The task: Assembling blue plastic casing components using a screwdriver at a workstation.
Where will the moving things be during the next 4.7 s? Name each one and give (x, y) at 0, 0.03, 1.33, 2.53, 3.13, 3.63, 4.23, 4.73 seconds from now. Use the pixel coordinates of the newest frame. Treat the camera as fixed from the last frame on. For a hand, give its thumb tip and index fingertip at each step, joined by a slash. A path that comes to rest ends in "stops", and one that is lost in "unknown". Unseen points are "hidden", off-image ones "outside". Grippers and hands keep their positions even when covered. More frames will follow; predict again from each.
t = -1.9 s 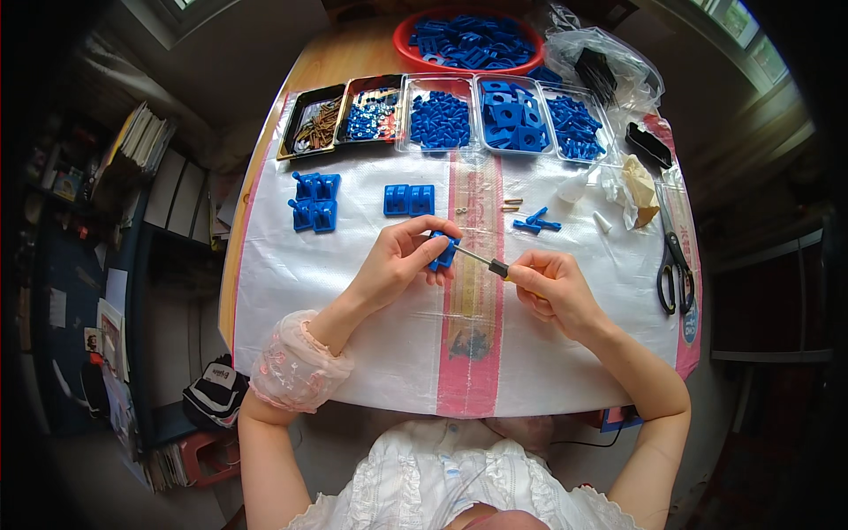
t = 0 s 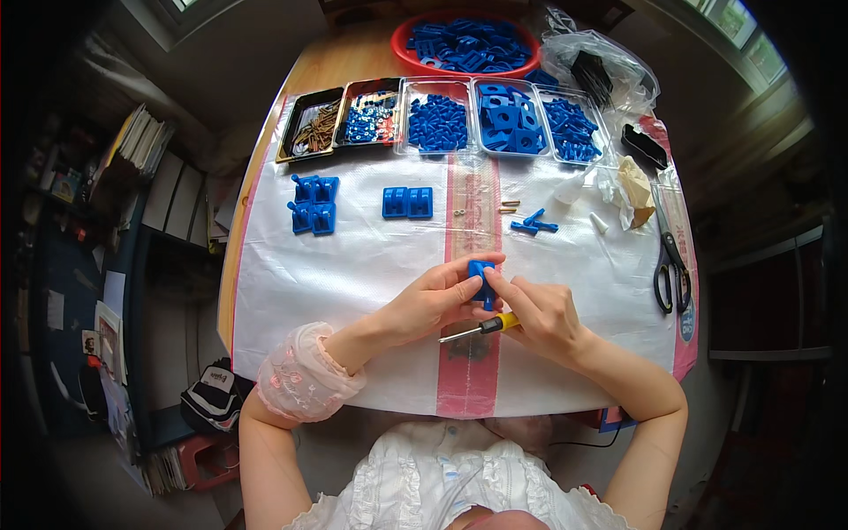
yellow-handled screwdriver: (496, 323) (495, 323) (518, 314) (501, 271) stops
blue plastic casing with lever: (482, 281) (482, 281) (486, 290) (445, 242) (442, 243) (443, 244) (447, 252) (445, 256)
left hand: (480, 278)/(504, 259) (480, 280)/(503, 261) (488, 300)/(506, 268) (441, 230)/(450, 230) (444, 230)/(444, 229) (444, 232)/(457, 237) (447, 238)/(464, 249) (448, 244)/(465, 254)
right hand: (495, 315)/(490, 271) (494, 315)/(490, 272) (493, 305)/(502, 292) (505, 282)/(509, 263) (507, 282)/(509, 266) (511, 280)/(507, 269) (515, 286)/(508, 279) (514, 287)/(509, 280)

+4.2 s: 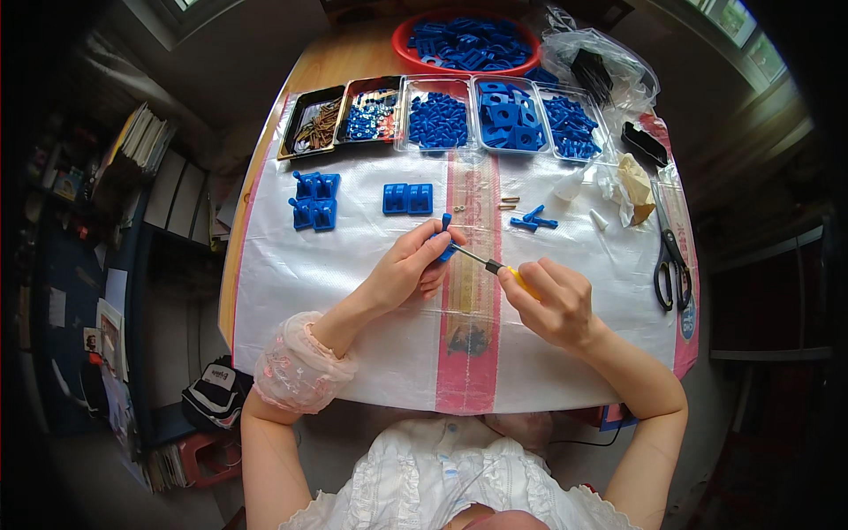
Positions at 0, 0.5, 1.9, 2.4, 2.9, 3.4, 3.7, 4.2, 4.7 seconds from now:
yellow-handled screwdriver: (498, 270) (498, 272) (510, 291) (509, 300) (498, 309) (520, 283) (524, 271) (518, 274) (514, 273)
blue plastic casing with lever: (447, 248) (444, 251) (471, 280) (478, 275) (483, 299) (485, 297) (484, 294) (337, 183) (348, 187)
left hand: (446, 233)/(463, 245) (447, 240)/(464, 250) (484, 293)/(486, 273) (486, 295)/(490, 281) (484, 308)/(491, 297) (487, 303)/(488, 293) (484, 301)/(484, 291) (346, 181)/(335, 175) (349, 180)/(344, 171)
right hand: (514, 282)/(507, 275) (513, 283)/(507, 275) (492, 293)/(496, 285) (492, 300)/(496, 290) (493, 315)/(494, 300) (498, 286)/(500, 258) (504, 271)/(507, 249) (503, 276)/(503, 256) (502, 279)/(499, 259)

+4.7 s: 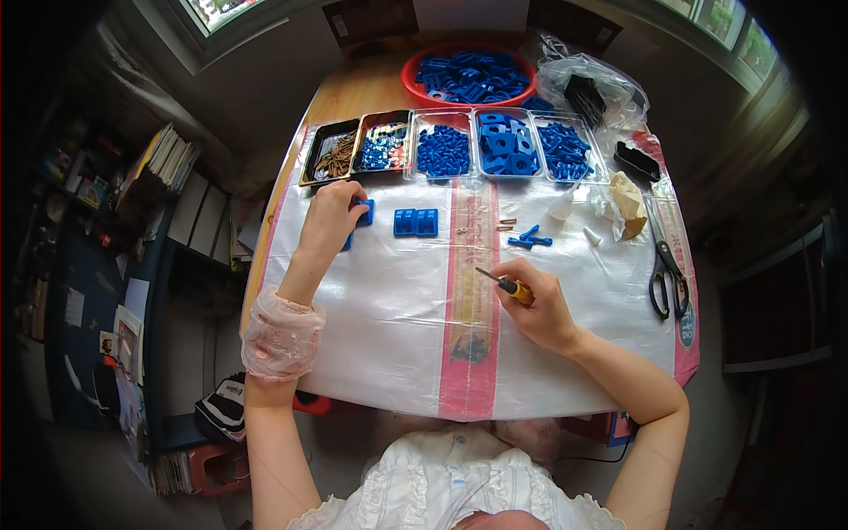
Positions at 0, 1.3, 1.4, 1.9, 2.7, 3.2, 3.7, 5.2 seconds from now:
yellow-handled screwdriver: (511, 288) (514, 285) (518, 282) (550, 251) (536, 258) (517, 274) (527, 254) (562, 279)
blue plastic casing: (427, 223) (429, 225) (431, 231) (441, 273) (461, 270) (462, 268) (462, 268) (461, 276)
small blue plastic lever: (519, 242) (519, 242) (519, 242) (521, 243) (508, 259) (480, 255) (449, 250) (466, 271)
left hand: (364, 206)/(359, 198) (427, 238)/(434, 212) (427, 246)/(436, 221) (435, 290)/(448, 259) (456, 284)/(466, 257) (478, 300)/(482, 284) (455, 266)/(460, 245) (463, 293)/(463, 265)
right hand: (501, 293)/(497, 275) (502, 289)/(500, 277) (504, 286)/(503, 273) (538, 248)/(536, 239) (517, 268)/(520, 264) (493, 292)/(493, 287) (515, 271)/(527, 259) (497, 300)/(494, 289)

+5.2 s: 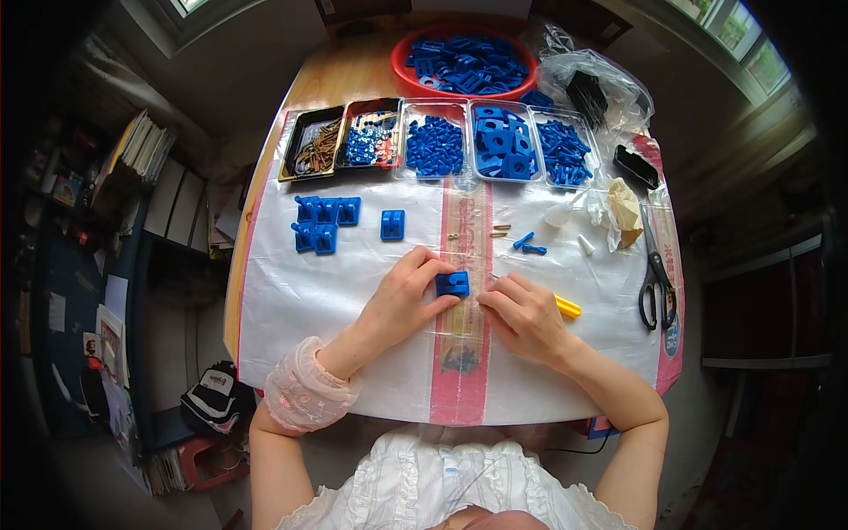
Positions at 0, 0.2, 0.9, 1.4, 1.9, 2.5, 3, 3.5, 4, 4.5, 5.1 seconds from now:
blue plastic casing: (452, 285) (456, 290) (477, 313) (477, 313) (474, 317) (474, 318) (475, 319) (478, 333) (479, 321) (481, 322) (482, 328)
left hand: (453, 300)/(454, 272) (459, 305)/(460, 276) (477, 330)/(483, 299) (476, 323)/(484, 299) (474, 323)/(482, 302) (473, 325)/(483, 303) (475, 325)/(483, 305) (475, 320)/(481, 309) (467, 318)/(480, 299) (468, 316)/(481, 303) (470, 316)/(489, 312)
right hand: (488, 309)/(486, 299) (484, 309)/(483, 288) (483, 295)/(486, 288) (488, 291)/(493, 289) (486, 293)/(492, 290) (485, 296)/(491, 294) (484, 298)/(489, 294) (479, 306)/(483, 303) (486, 303)/(493, 298) (484, 312)/(493, 307) (480, 306)/(490, 305)

